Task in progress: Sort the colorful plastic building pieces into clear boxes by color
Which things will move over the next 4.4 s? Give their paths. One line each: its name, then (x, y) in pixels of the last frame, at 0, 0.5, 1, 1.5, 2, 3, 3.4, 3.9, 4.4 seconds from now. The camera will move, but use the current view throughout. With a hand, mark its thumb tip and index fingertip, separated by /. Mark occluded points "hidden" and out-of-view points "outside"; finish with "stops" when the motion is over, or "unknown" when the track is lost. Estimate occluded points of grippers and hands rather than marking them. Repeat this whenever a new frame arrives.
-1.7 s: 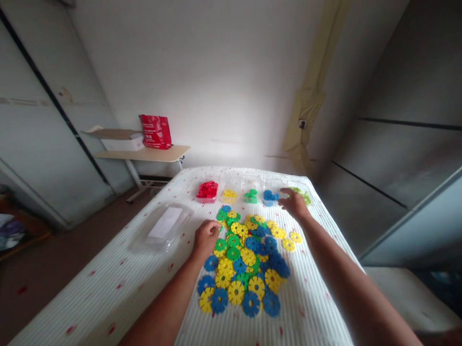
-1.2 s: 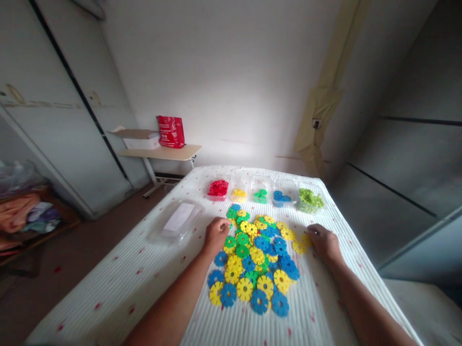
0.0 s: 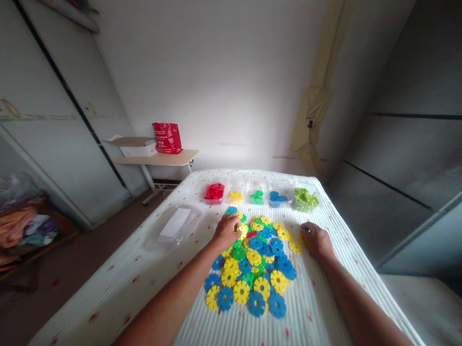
left hand: (238, 231)/(240, 229) (239, 232)/(244, 234) (240, 238)/(248, 227) (238, 239)/(245, 228) (238, 237)/(244, 229) (243, 231)/(248, 225) (246, 241)/(251, 228) (239, 241)/(250, 235) (242, 246)/(248, 234)

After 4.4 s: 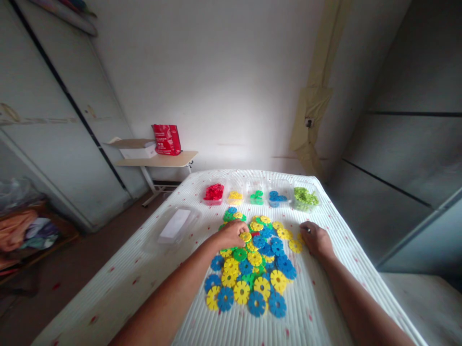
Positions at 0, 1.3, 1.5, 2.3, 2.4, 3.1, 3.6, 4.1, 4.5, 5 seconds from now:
small red plastic piece: (256, 234) (256, 234) (248, 227) (220, 204) (213, 192) hidden hidden hidden hidden hidden
left hand: (242, 246)/(247, 234) (220, 236)/(227, 232) (220, 238)/(226, 233) (217, 239)/(225, 231) (216, 240)/(225, 232) (220, 239)/(226, 231) (228, 243)/(241, 236) (238, 221)/(243, 217) (248, 232)/(252, 223) (258, 232)/(265, 225)
right hand: (304, 230)/(299, 229) (271, 229)/(266, 231) (255, 231)/(254, 235) (230, 207)/(230, 207) (223, 197)/(222, 197) (295, 222)/(294, 225) (301, 230)/(299, 233) (293, 232)/(289, 232) stops

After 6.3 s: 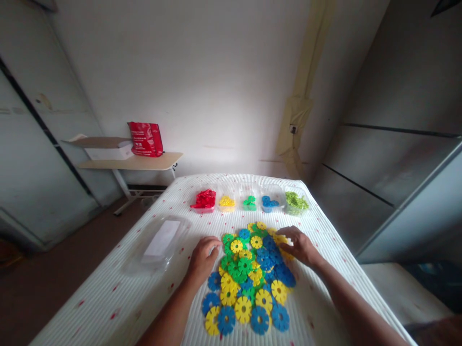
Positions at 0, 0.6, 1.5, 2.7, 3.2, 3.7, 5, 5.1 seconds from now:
green snowflake disc: hidden hidden hidden hidden hidden (268, 238) (264, 229) (263, 230)
right hand: (281, 242)/(276, 235) (269, 247)/(267, 239) (287, 205)/(284, 202) (294, 236)/(289, 236) unknown

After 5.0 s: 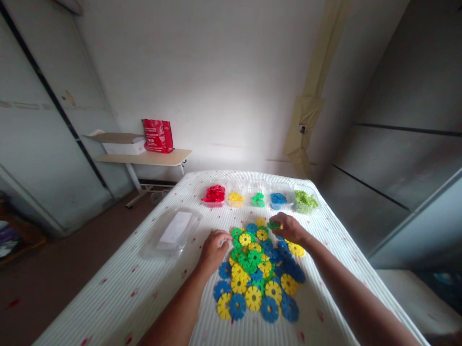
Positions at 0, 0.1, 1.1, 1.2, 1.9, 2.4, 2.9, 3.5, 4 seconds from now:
green snowflake disc: (274, 225) (272, 226) (258, 197) (258, 197) (258, 197) hidden hidden hidden hidden
blue snowflake disc: (252, 229) (252, 229) (252, 229) (252, 229) (266, 226) (277, 232) hidden hidden hidden
right hand: (275, 231)/(269, 224) (273, 229)/(268, 222) (261, 229)/(252, 222) (258, 232)/(247, 223) (270, 225)/(266, 223) (276, 232)/(273, 229) (277, 238)/(271, 232) (269, 246)/(265, 238) (269, 248)/(260, 239)

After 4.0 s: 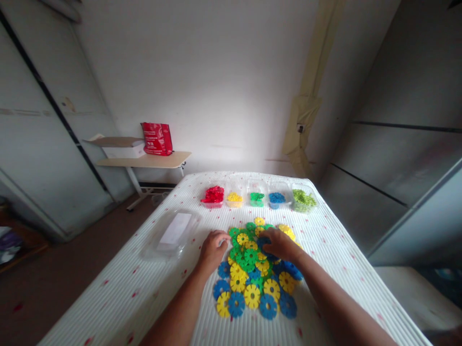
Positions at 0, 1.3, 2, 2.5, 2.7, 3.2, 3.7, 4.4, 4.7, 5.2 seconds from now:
small lime green plastic piece: hidden (271, 232) (301, 205) hidden hidden hidden hidden hidden hidden hidden
yellow snowflake disc: (243, 238) (243, 238) (243, 238) (243, 238) (243, 238) (245, 234) (251, 228) (257, 228) stops
left hand: (225, 241)/(231, 240) (226, 241)/(231, 240) (226, 241)/(231, 240) (228, 241)/(232, 238) (238, 242)/(240, 235) (240, 236)/(242, 236) (246, 231)/(249, 230) (253, 231)/(259, 226) (253, 231)/(258, 227) (252, 234)/(255, 231)
right hand: (267, 247)/(259, 238) (274, 231)/(272, 229) (303, 209)/(299, 210) (305, 230)/(303, 232) stops

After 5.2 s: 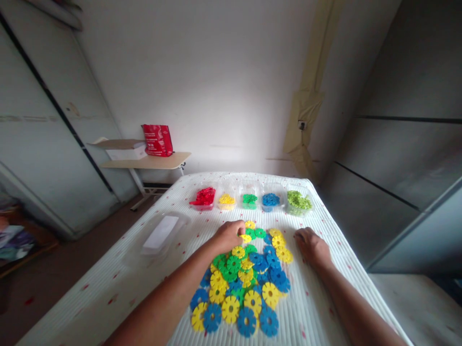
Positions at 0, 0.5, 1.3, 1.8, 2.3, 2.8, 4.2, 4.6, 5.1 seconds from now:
yellow snowflake disc: (245, 236) (226, 197) (226, 193) stops
green snowflake disc: (260, 233) (260, 233) (260, 232) (258, 232) (256, 229) (249, 234) (247, 199) stops
left hand: (238, 239)/(242, 236) (224, 196)/(225, 190) (210, 241)/(218, 236) stops
right hand: (298, 236)/(296, 238) (298, 236)/(296, 238) (262, 237)/(258, 226) (261, 236)/(255, 226) (254, 237)/(251, 227) (251, 241)/(249, 232) (295, 233)/(293, 234) (283, 233)/(282, 225) (278, 231)/(277, 226)

